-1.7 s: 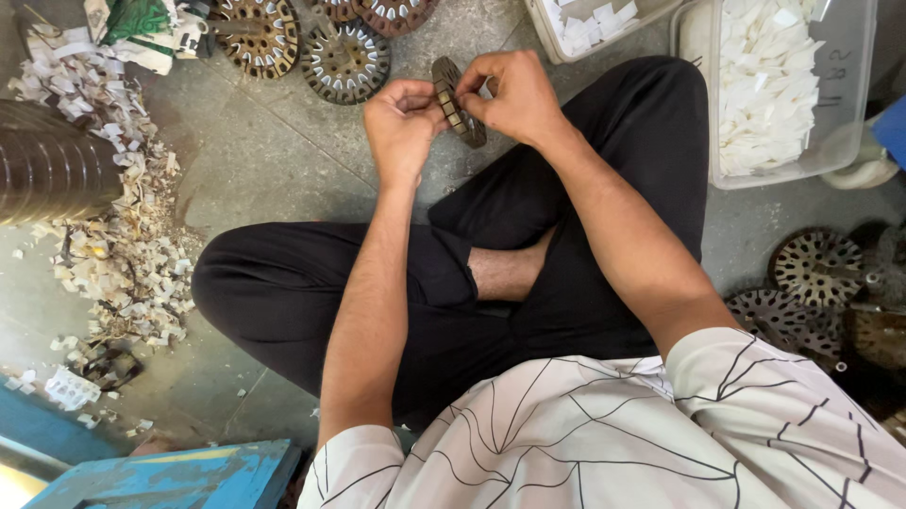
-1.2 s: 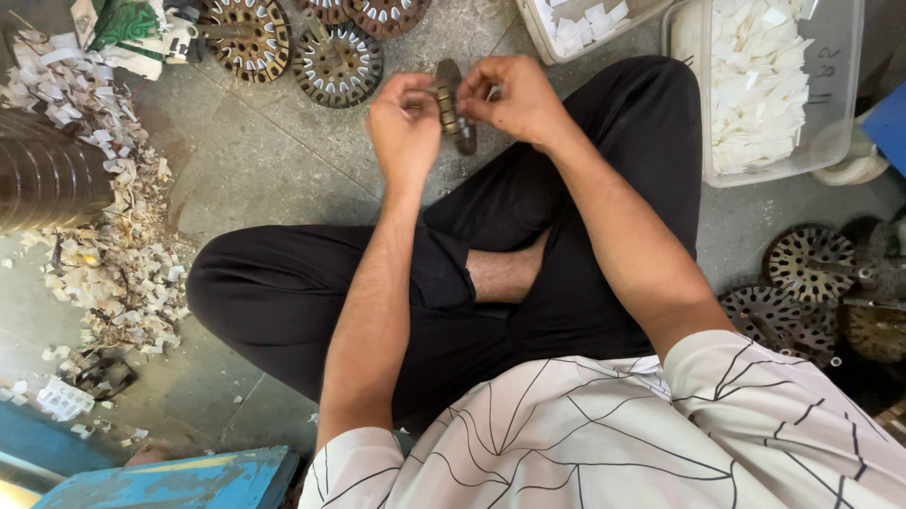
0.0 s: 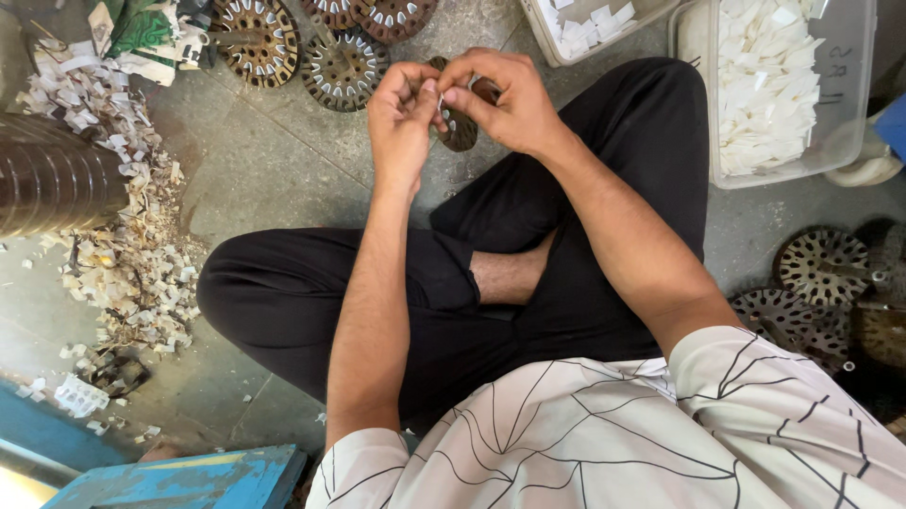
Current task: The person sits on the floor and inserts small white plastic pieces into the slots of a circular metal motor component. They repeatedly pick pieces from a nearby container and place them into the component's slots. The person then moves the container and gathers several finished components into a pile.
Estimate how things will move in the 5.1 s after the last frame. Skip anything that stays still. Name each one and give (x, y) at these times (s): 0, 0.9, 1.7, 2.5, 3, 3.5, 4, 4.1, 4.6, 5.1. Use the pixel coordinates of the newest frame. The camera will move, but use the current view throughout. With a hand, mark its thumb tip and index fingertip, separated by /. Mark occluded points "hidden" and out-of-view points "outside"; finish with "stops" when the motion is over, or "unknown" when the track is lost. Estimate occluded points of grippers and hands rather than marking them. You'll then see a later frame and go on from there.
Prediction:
round slotted metal motor stator: (453, 105) (451, 102) (448, 102) (447, 104) (447, 106) (451, 110) (452, 111) (451, 112) (463, 109) (474, 114)
small white plastic insert: (440, 96) (448, 90) (453, 83) (448, 90) (445, 95) (449, 107) (450, 120) (450, 121) hidden hidden
left hand: (434, 80)/(439, 77) (438, 98)/(438, 96) (435, 87)/(427, 90) (427, 90)/(420, 81) (429, 91)/(423, 83) (431, 98)/(427, 89) (428, 122)/(426, 96) (427, 119)/(427, 94) (448, 121)/(446, 88) (469, 121)/(464, 89)
right hand: (449, 93)/(447, 85) (454, 88)/(462, 85) (462, 86)/(459, 69) (452, 100)/(448, 88) (448, 102)/(445, 84) (454, 108)/(452, 96) (453, 111)/(449, 100) (453, 113)/(449, 102) (473, 109)/(471, 98) (495, 113)/(494, 101)

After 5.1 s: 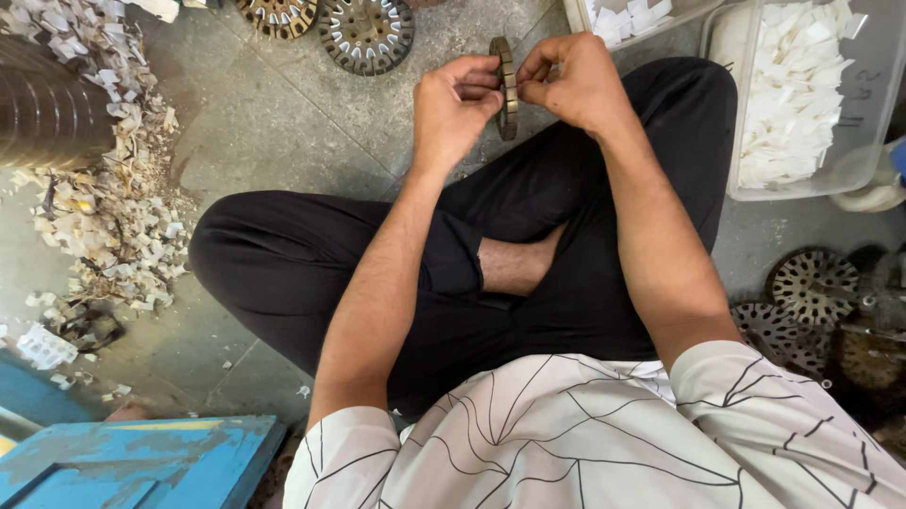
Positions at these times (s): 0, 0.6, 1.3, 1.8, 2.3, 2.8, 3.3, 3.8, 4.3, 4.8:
round slotted metal motor stator: (504, 89) (484, 83) (496, 85) (490, 89) (493, 89) (491, 89) (494, 90) (492, 88) (494, 95) (488, 105)
small white plastic insert: hidden hidden hidden (472, 48) (481, 44) (471, 49) (484, 48) (487, 51) (476, 68) (498, 48)
left hand: (498, 97)/(497, 62) (453, 84)/(452, 45) (501, 100)/(502, 86) (465, 56)/(462, 42) (481, 51)/(480, 50) (468, 51)/(465, 39) (478, 49)/(479, 44) (480, 56)/(480, 48) (472, 65)/(469, 72) (478, 73)/(463, 73)
right hand: (526, 91)/(527, 79) (481, 70)/(488, 54) (511, 28)/(467, 47) (480, 72)/(482, 52) (491, 42)/(497, 41) (480, 71)/(485, 52) (493, 55)/(495, 45) (494, 50)/(498, 44) (484, 66)/(486, 60) (509, 57)/(507, 34)

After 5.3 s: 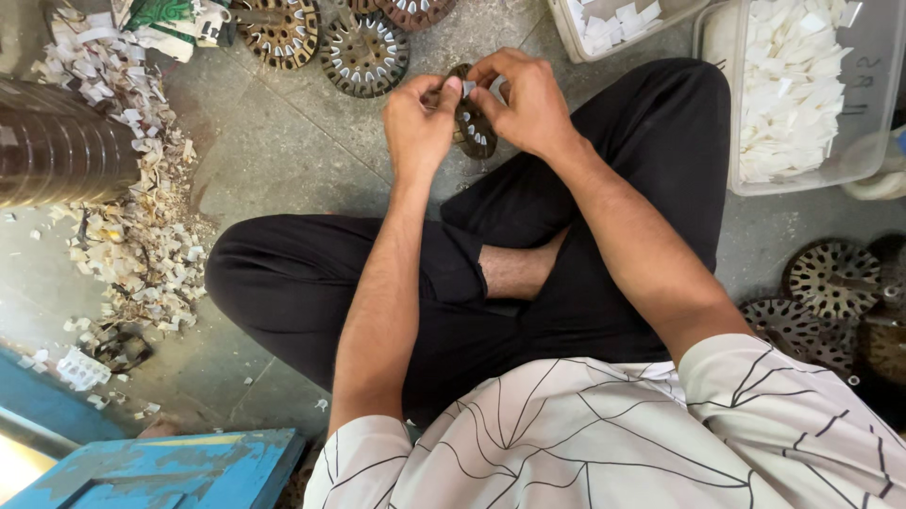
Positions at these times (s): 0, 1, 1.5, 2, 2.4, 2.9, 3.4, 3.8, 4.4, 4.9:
round slotted metal motor stator: (471, 112) (465, 99) (472, 99) (471, 103) (472, 104) (477, 104) (490, 100) (501, 103) (475, 106) (472, 96)
left hand: (455, 80)/(449, 82) (453, 83)/(451, 82) (438, 104)/(448, 81) (452, 116)/(448, 87) (449, 106)/(449, 88) (457, 109)/(460, 87) (481, 109)/(480, 83) (491, 116)/(494, 84) (450, 110)/(460, 83) (500, 114)/(501, 101)
right hand: (479, 95)/(476, 78) (464, 97)/(470, 89) (476, 97)/(477, 87) (475, 104)/(469, 93) (476, 104)/(471, 95) (482, 108)/(481, 99) (504, 102)/(504, 90) (522, 102)/(519, 92) (483, 99)/(481, 90) (505, 35)/(462, 55)

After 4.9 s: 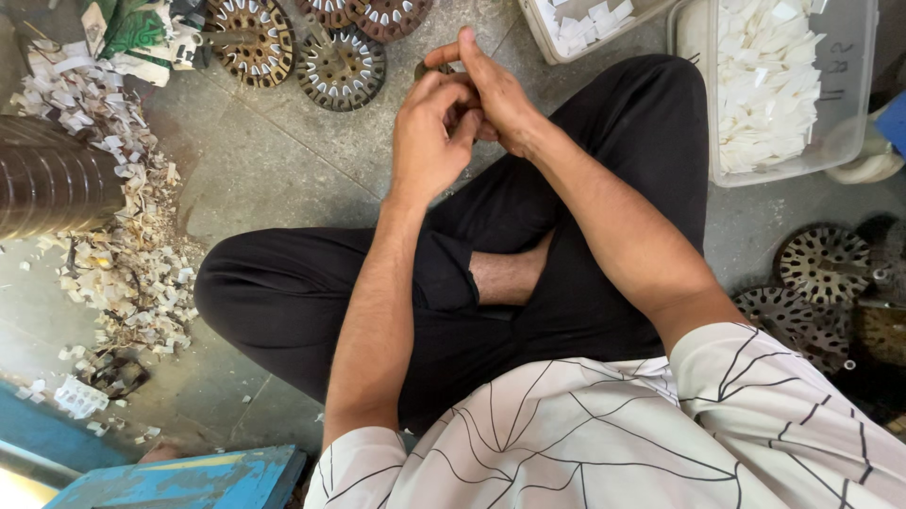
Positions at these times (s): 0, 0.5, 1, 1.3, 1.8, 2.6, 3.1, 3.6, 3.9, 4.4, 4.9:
round slotted metal motor stator: (444, 102) (452, 112) (453, 115) (454, 115) (455, 122) (449, 116) (446, 108) (451, 106) (452, 108) (455, 106) (471, 105)
small white plastic insert: hidden (429, 72) (440, 72) (443, 81) (443, 94) (442, 105) (446, 104) (449, 103) (449, 102) (451, 106) hidden
left hand: (473, 118)/(473, 106) (417, 70)/(420, 52) (440, 76)/(439, 73) (439, 81)/(436, 81) (441, 94)/(439, 96) (430, 85)/(429, 95) (427, 91)/(429, 88) (433, 114)/(430, 88) (434, 115)/(430, 87) (435, 118)/(433, 88) (459, 117)/(456, 75)
right hand: (471, 41)/(433, 63) (447, 79)/(443, 73) (451, 73)/(453, 65) (449, 78)/(454, 73) (452, 93)/(451, 85) (455, 109)/(452, 99) (446, 104)/(444, 91) (456, 103)/(458, 91) (455, 101)/(458, 92) (462, 109)/(457, 97) (487, 103)/(487, 93)

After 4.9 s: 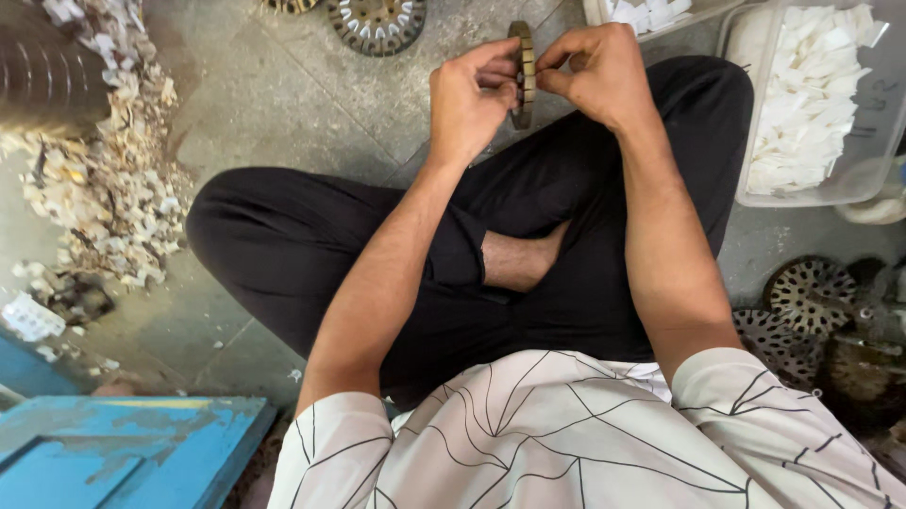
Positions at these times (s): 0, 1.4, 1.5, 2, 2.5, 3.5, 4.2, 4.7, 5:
round slotted metal motor stator: (522, 75) (512, 68) (512, 68) (513, 74) (516, 75) (508, 85) (500, 74) stops
small white plastic insert: hidden (514, 53) (501, 46) (510, 33) (511, 35) (528, 47) (516, 58) (507, 65) (503, 69)
left hand: (507, 86)/(514, 39) (501, 49)/(504, 42) (493, 38)/(494, 31) (500, 47)/(501, 31) (505, 41)/(506, 33) (501, 59)/(487, 60) (487, 46)/(488, 62) (490, 50)/(482, 55) (479, 52)/(479, 52)
right hand: (540, 76)/(542, 65) (540, 6)/(508, 26) (512, 30)/(512, 19) (525, 23)/(528, 21) (521, 35)/(526, 32) (536, 58)/(536, 33) (506, 72)/(504, 63) (501, 70)/(508, 58) (512, 74)/(516, 61)

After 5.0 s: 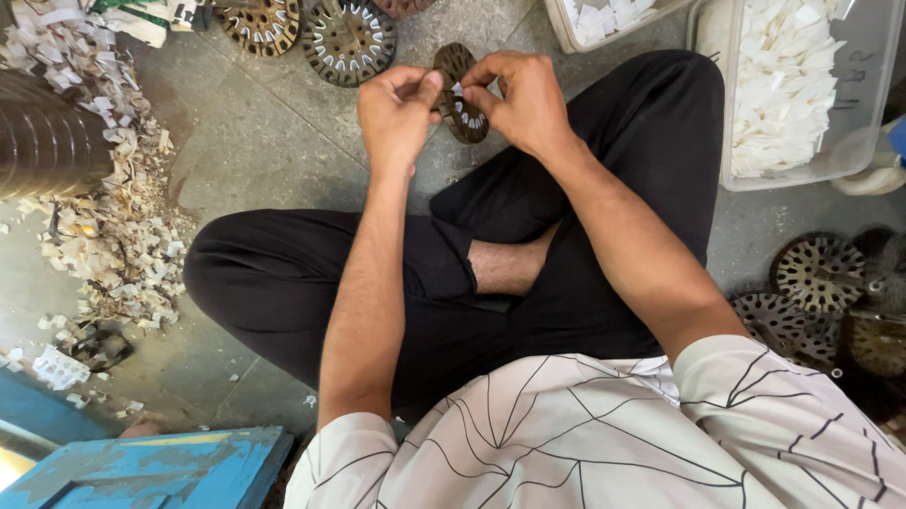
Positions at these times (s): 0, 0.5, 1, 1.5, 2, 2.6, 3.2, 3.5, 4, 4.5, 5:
left hand: (435, 75)/(436, 75) (435, 102)/(437, 70) (459, 98)/(462, 72) (461, 92)/(462, 66) (462, 87)/(461, 67) (460, 80)/(462, 66) (466, 80)/(459, 58) (462, 83)/(462, 55) (462, 79)/(458, 61) (427, 82)/(431, 60) (429, 68)/(416, 55)
right hand: (468, 93)/(470, 80) (462, 92)/(461, 80) (489, 92)/(486, 80) (483, 91)/(485, 77) (489, 90)/(486, 78) (496, 90)/(492, 78) (486, 86)/(487, 74) (488, 82)/(489, 71) (486, 84)/(484, 75) (472, 78)/(460, 70) (471, 84)/(452, 78)

